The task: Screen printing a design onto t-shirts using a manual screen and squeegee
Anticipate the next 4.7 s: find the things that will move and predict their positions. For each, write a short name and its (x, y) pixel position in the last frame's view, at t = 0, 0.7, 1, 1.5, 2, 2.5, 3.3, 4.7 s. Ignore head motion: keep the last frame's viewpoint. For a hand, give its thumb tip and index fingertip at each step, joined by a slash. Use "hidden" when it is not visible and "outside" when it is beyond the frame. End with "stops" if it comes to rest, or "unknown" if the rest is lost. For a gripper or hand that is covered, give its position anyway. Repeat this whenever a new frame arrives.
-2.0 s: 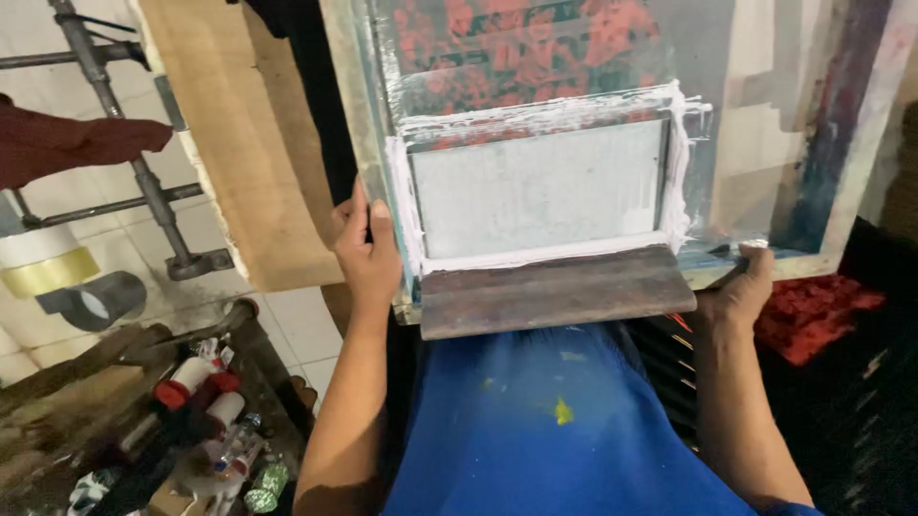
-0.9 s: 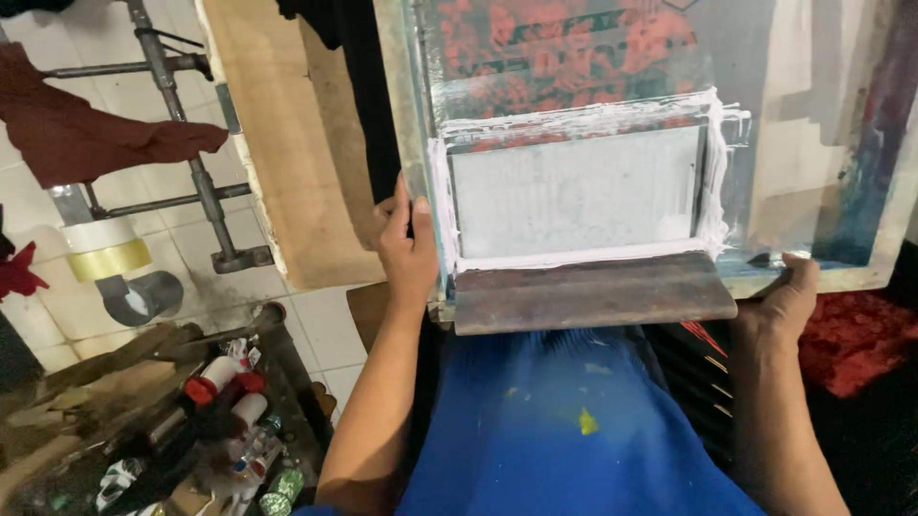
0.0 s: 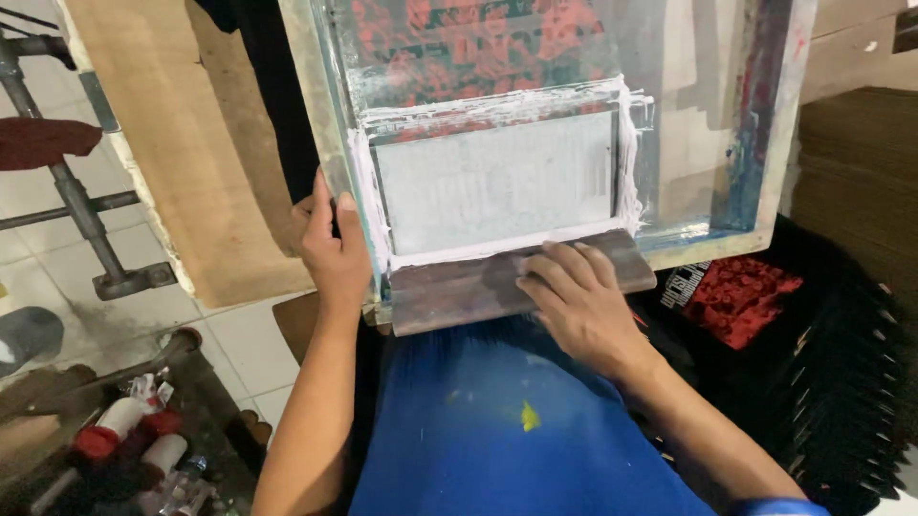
screen printing frame with mesh: (552, 100) (541, 105) (532, 105) (530, 107) (538, 110) (537, 110) (538, 113) (523, 96)
wooden squeegee: (519, 282) (542, 93) (539, 80) (555, 125) (545, 114) (506, 103) (536, 217) (520, 101)
right hand: (523, 310)/(521, 280) (552, 101)/(549, 88) (547, 95)/(552, 68) (585, 154)/(598, 140) (532, 150)/(550, 139) (503, 161)/(534, 142) (528, 234)/(523, 216) (504, 79)/(490, 96)

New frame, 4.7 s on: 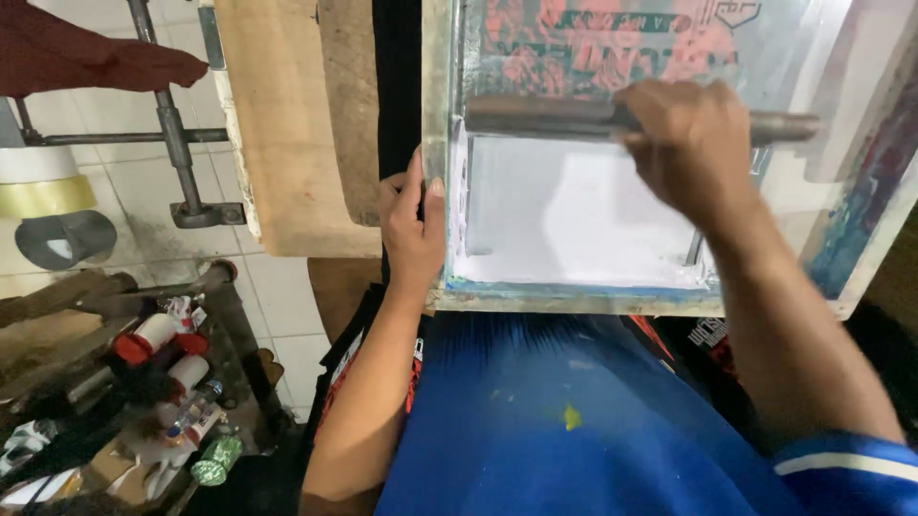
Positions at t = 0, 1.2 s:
wooden squeegee: (641, 122) (625, 153)
right hand: (642, 100)/(623, 115) (632, 156)/(605, 146)

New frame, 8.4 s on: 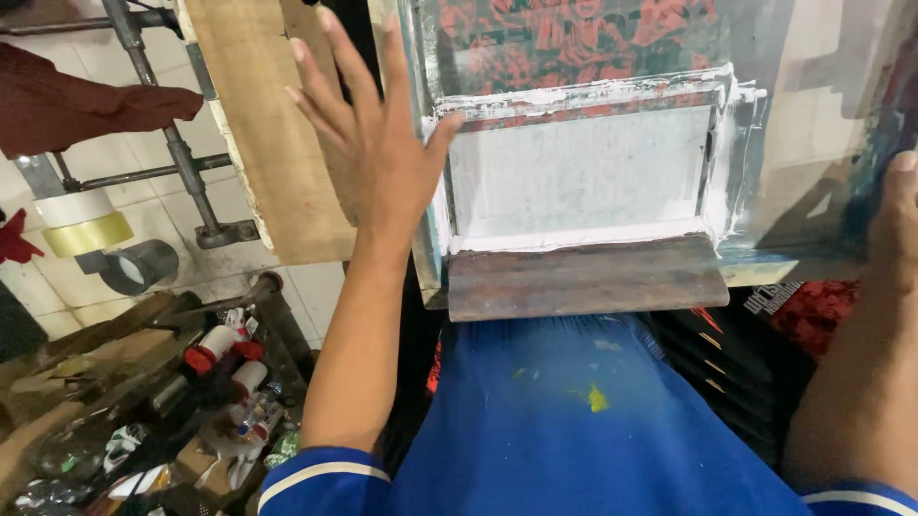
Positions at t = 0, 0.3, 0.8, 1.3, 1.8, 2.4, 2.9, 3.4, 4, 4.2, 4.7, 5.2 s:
screen printing frame with mesh: hidden (640, 88) (641, 82) (641, 87) (637, 91) (638, 89) (630, 92) (617, 91) (622, 93) (622, 90) (636, 86) (623, 91)
left hand: (467, 112)/(400, 36) (384, 139)/(384, 164) (398, 165)/(379, 126) (396, 166)/(377, 127) (395, 165)/(377, 126) (396, 167)/(377, 127) (393, 167)/(375, 128) stops

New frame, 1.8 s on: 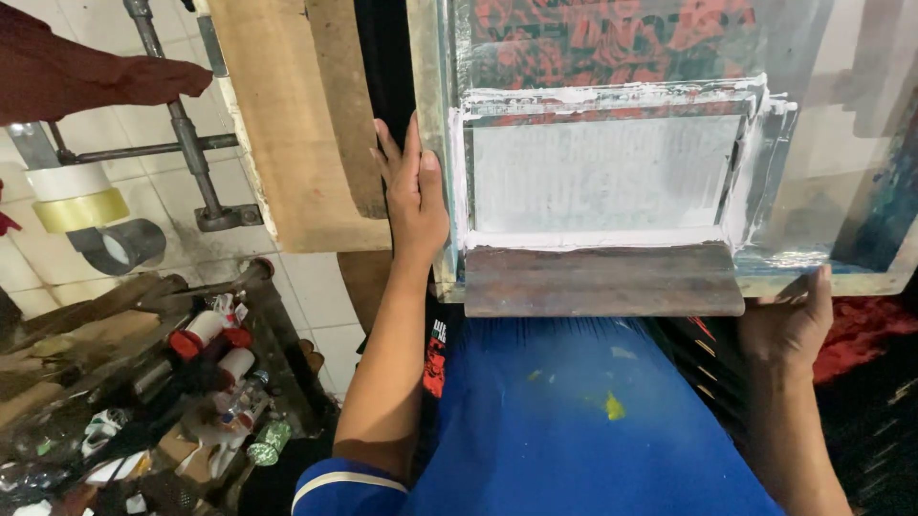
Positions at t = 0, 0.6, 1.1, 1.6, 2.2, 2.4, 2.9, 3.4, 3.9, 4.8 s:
right hand: (820, 267)/(803, 255) (819, 264)/(801, 239) (848, 205)/(884, 190) (543, 207)/(596, 90) (650, 152)/(649, 158) (886, 159)/(849, 169) (706, 147)/(821, 70) (559, 149)/(645, 15) outside outside/(908, 188)

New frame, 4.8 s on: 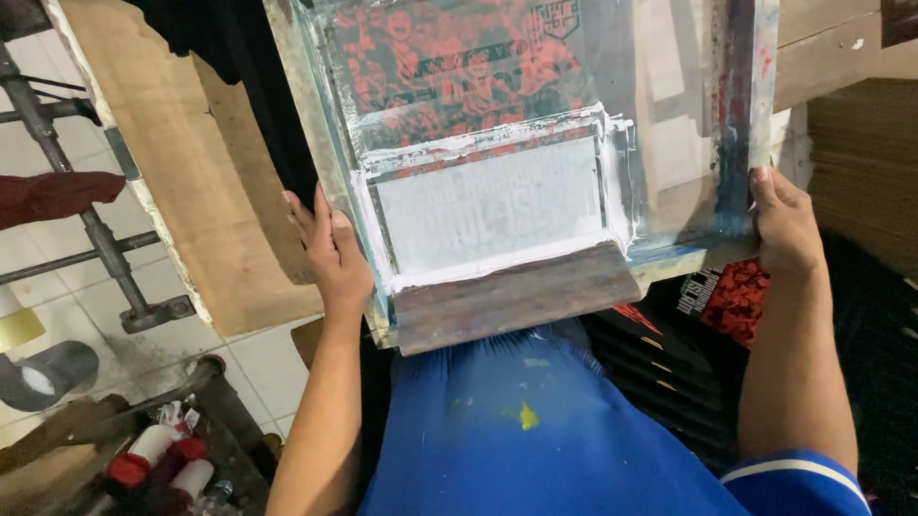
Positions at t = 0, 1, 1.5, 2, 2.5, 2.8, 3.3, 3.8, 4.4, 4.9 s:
screen printing frame with mesh: (534, 126) (535, 125) (537, 127) (527, 125) (518, 132) (517, 128) (529, 133) (528, 139) (511, 143) (511, 141)
wooden squeegee: (516, 298) (516, 298) (516, 298) (516, 298) (516, 298) (516, 298) (516, 298) (518, 277) (519, 240) (512, 185)
right hand: (759, 169)/(739, 169) (583, 144)/(618, 94) (538, 186)/(596, 90) (662, 174)/(648, 192) (669, 225)/(662, 245) (777, 243)/(773, 251) (613, 295)/(616, 284) (508, 308)/(495, 285) (497, 261)/(497, 245) (493, 199)/(488, 185)

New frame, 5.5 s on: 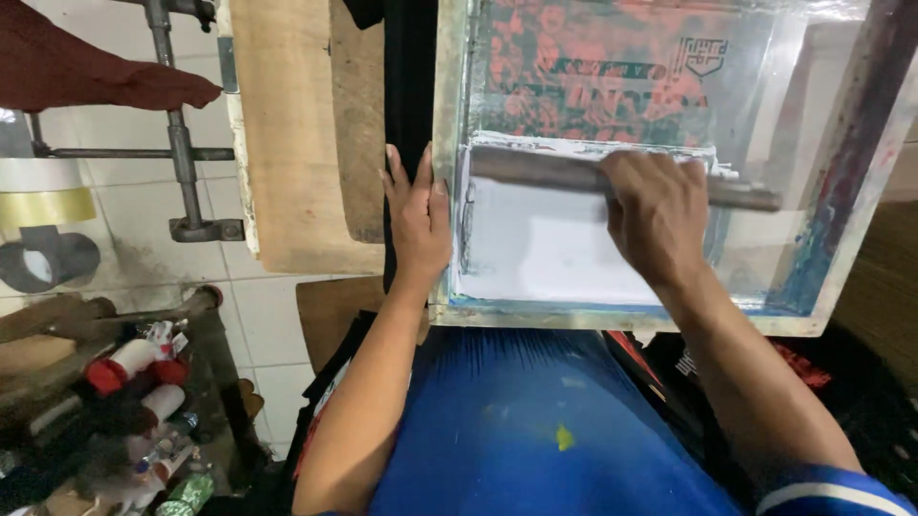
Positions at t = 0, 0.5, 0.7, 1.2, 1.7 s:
wooden squeegee: (622, 179) (597, 290) (627, 179) (598, 271) (586, 310)
right hand: (614, 189)/(601, 180) (586, 282)/(578, 278) (612, 195)/(605, 186) (596, 265)/(580, 263) (587, 333)/(580, 298)

